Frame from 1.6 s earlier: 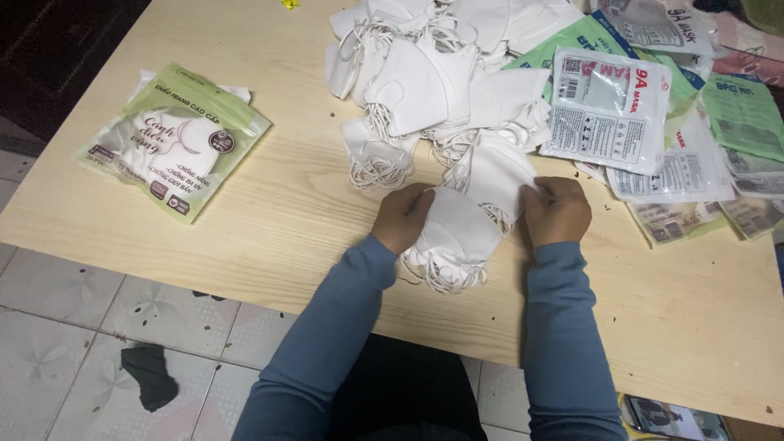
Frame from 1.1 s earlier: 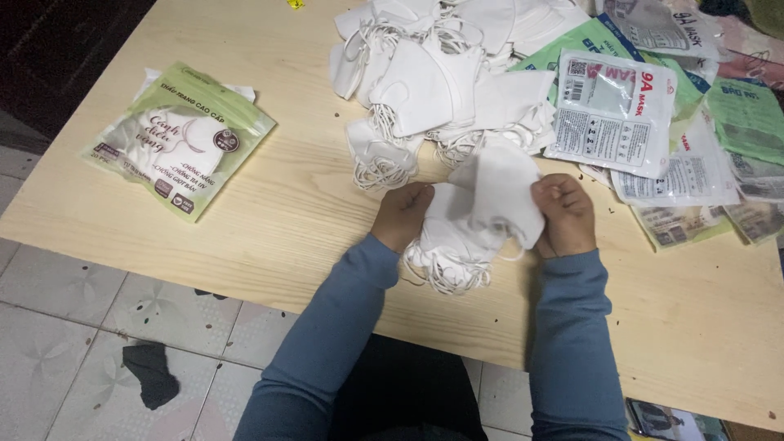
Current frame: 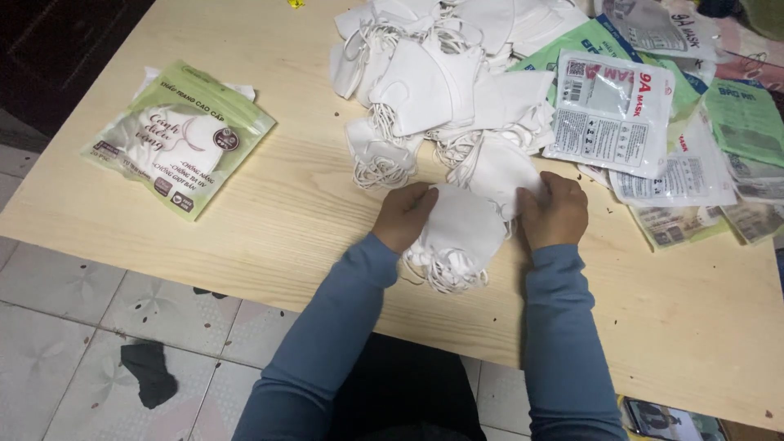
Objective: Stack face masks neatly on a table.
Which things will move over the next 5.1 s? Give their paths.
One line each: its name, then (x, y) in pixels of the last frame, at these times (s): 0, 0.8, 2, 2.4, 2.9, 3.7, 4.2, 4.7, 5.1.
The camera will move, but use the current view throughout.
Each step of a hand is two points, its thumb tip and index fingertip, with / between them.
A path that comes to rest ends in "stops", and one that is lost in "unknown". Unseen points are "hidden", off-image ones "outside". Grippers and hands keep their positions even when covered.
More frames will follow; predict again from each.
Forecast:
white face mask: (503, 172) (490, 212) (465, 222) (464, 224) hidden hidden hidden hidden hidden
white face mask: hidden hidden (503, 169) (522, 159) (471, 223) (463, 212) (464, 218) (462, 216) hidden
white face mask: hidden hidden hidden hidden (500, 164) (501, 168) (500, 172) (544, 157) (470, 217)
left hand: (439, 191)/(442, 198) (430, 194)/(432, 198) (436, 199)/(439, 182) (435, 204)/(446, 194) (440, 196)/(444, 199) (431, 188)/(436, 181) (438, 194)/(439, 182) (427, 191)/(432, 196) (428, 187)/(441, 194)
right hand: (524, 192)/(545, 175) (520, 196)/(522, 195) (521, 190)/(543, 171) (553, 178)/(561, 179) (502, 201)/(505, 201) (527, 185)/(538, 181) (537, 184)/(541, 183) (588, 175)/(590, 183) (508, 201)/(512, 201)

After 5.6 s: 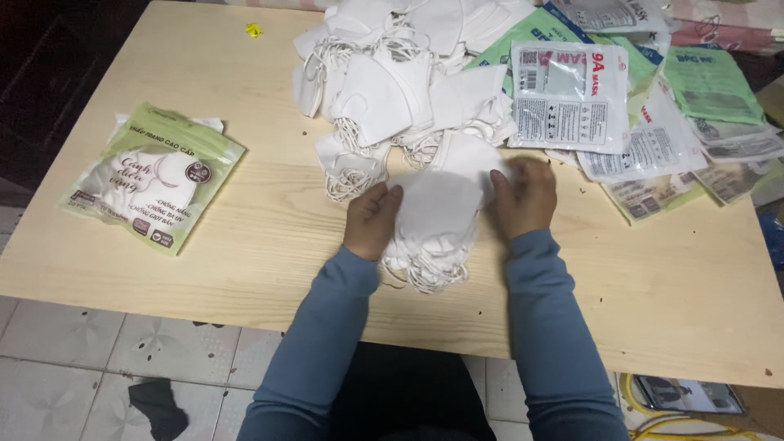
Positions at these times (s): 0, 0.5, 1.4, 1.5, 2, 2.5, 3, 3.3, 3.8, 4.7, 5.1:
stack of white face masks: (432, 229) (431, 238) (436, 236) (437, 237) (434, 236) (432, 230) (425, 229) (434, 235) (431, 226) (426, 222) (376, 187)
white face mask: (437, 208) (436, 224) hidden hidden hidden hidden hidden hidden hidden hidden hidden
white face mask: (472, 158) (471, 165) (444, 219) (443, 219) (438, 217) (435, 207) hidden hidden hidden hidden hidden
white face mask: hidden hidden (459, 160) (459, 160) (459, 160) (459, 160) (487, 172) (438, 213) (426, 209) (422, 207) hidden
left hand: (393, 194)/(400, 194) (401, 204)/(406, 207) (406, 200)/(414, 201) (406, 197)/(416, 197) (397, 192)/(406, 185) (395, 190)/(401, 172) (386, 184)/(394, 171) (390, 188)/(406, 183) (388, 185)/(404, 187) (393, 184)/(398, 186) (347, 167)/(359, 157)
right hand: (496, 172)/(514, 163) (504, 164)/(514, 166) (471, 202)/(474, 201) (473, 199)/(475, 197) (467, 195)/(470, 192) (478, 190)/(510, 146) (521, 166)/(533, 153) (467, 191)/(473, 178) (449, 184)/(456, 173) (469, 169)/(469, 167) (414, 244)/(428, 194)

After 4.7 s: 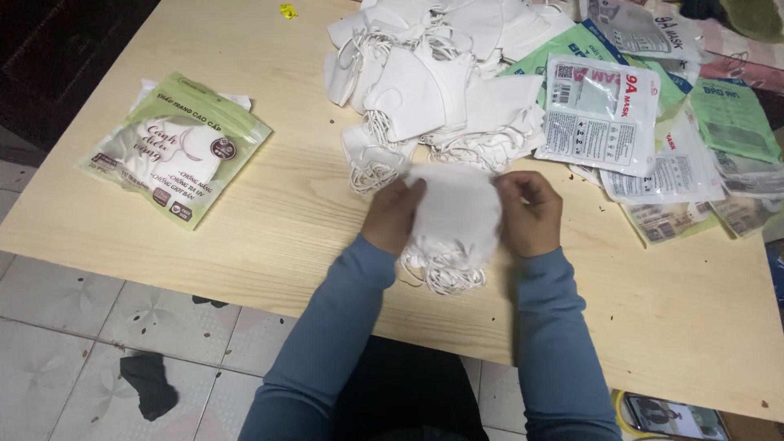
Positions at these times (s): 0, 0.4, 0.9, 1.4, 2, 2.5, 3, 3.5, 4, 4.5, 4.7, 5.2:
stack of white face masks: (452, 224) (407, 183) (445, 219) (443, 223) stops
bunch of white face masks: hidden (443, 240) (484, 169) (459, 177) stops
white face mask: hidden hidden (503, 162) (529, 183) (448, 222) (450, 223) (448, 224) (445, 222) hidden hidden hidden hidden
white face mask: hidden hidden hidden hidden (504, 169) (499, 168) (502, 169) (526, 170) (446, 215) (451, 222) (451, 223) (444, 224)
white face mask: hidden hidden hidden hidden hidden hidden hidden hidden (502, 165) (500, 165) (500, 166) (504, 185)
left hand: (424, 183)/(427, 185) (380, 160)/(392, 152) (429, 187)/(425, 180) (427, 187)/(433, 182) (435, 182)/(441, 184) (435, 191)/(438, 190) (434, 192)/(438, 191) (437, 191)/(433, 188) (423, 172)/(430, 176) (437, 195)/(441, 188) (437, 196)/(440, 189) (435, 192)/(432, 185)
right hand: (502, 176)/(502, 174) (440, 244)/(455, 196) (493, 189)/(532, 142) (535, 178)/(551, 173) (449, 218)/(460, 203) (507, 179)/(525, 170) (506, 188)/(527, 179) (546, 174)/(558, 178) (457, 205)/(471, 205) (508, 190)/(533, 169) (507, 194)/(532, 175) (519, 178)/(524, 182)

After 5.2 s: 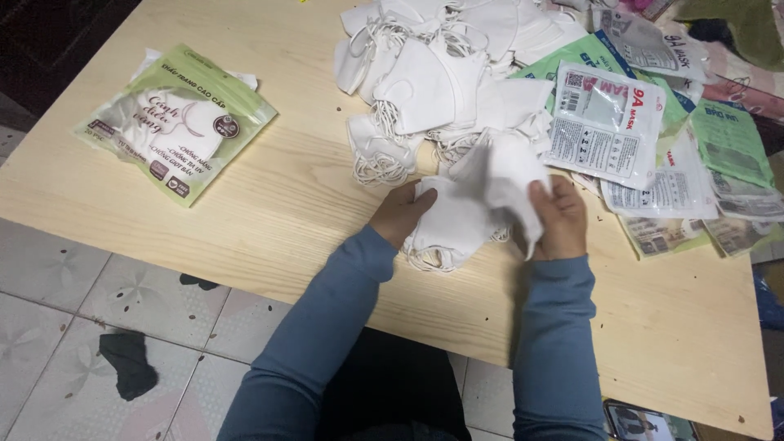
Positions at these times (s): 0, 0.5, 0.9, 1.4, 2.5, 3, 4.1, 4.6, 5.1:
white face mask: (514, 186) (455, 214) (460, 222) (459, 223) hidden hidden hidden hidden hidden
white face mask: hidden (512, 166) (508, 167) (508, 168) (453, 215) (456, 220) (453, 222) hidden hidden
white face mask: hidden hidden hidden hidden (509, 167) (503, 170) (527, 170) (458, 218) (459, 219)
right hand: (530, 181)/(534, 185) (471, 200)/(479, 203) (506, 191)/(539, 167) (514, 186)/(546, 167) (474, 207)/(480, 207) (508, 193)/(533, 174) (562, 179)/(564, 179) (484, 208)/(486, 211) (510, 195)/(532, 179)

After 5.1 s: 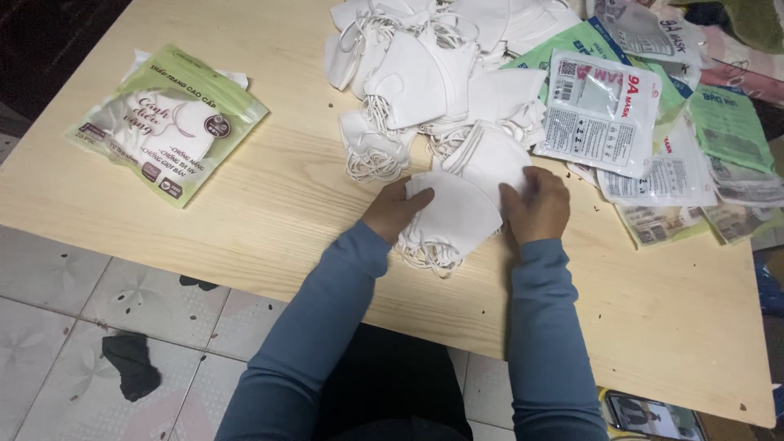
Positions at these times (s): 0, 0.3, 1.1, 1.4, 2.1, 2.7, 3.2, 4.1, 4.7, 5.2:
stack of white face masks: (447, 220) (447, 220) (447, 216) (444, 220) (447, 217) (452, 228) (440, 244) (471, 285) (456, 264) (459, 216)
white face mask: (499, 159) (500, 161) (459, 203) (454, 207) (455, 209) (461, 219) (445, 234) hidden hidden hidden
white face mask: hidden hidden (502, 157) (502, 157) (500, 162) (500, 166) (540, 188) hidden hidden hidden
left hand: (435, 190)/(434, 178) (435, 190)/(435, 179) (428, 178)/(432, 173) (436, 190)/(434, 178) (435, 193)/(435, 179) (434, 207)/(431, 193) (420, 216)/(409, 198) (418, 251)/(434, 229) (393, 238)/(416, 214) (420, 170)/(436, 173)
right hand: (506, 186)/(528, 170) (504, 188)/(517, 183) (476, 206)/(485, 191) (478, 193)/(485, 182) (504, 193)/(522, 185) (514, 185)/(553, 165) (554, 204)/(575, 192) (497, 254)/(492, 251) (450, 287)/(462, 250) (443, 246)/(447, 216)

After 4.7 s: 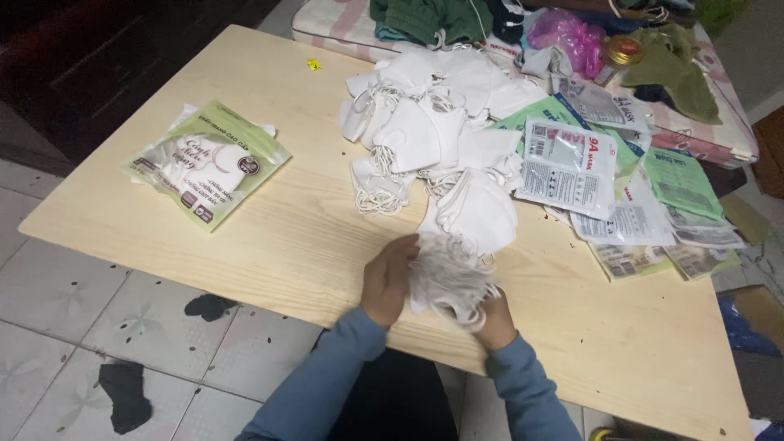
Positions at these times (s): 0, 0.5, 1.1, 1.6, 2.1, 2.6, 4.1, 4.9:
stack of white face masks: (450, 281) (451, 240) (459, 246) (443, 243) (469, 238) (450, 229) (441, 238) (442, 241)
left hand: (397, 251)/(416, 235) (419, 199)/(432, 204) (394, 197)/(404, 204) (443, 225)/(436, 210) (456, 206)/(459, 202) (432, 184)/(428, 194) (435, 190)/(437, 210) (436, 189)/(435, 209)
right hand: (444, 306)/(455, 272) (438, 265)/(441, 241) (457, 251)/(453, 238) (480, 240)/(483, 212) (485, 233)/(493, 222) (447, 237)/(463, 222) (462, 240)/(472, 217) (456, 245)/(462, 234)

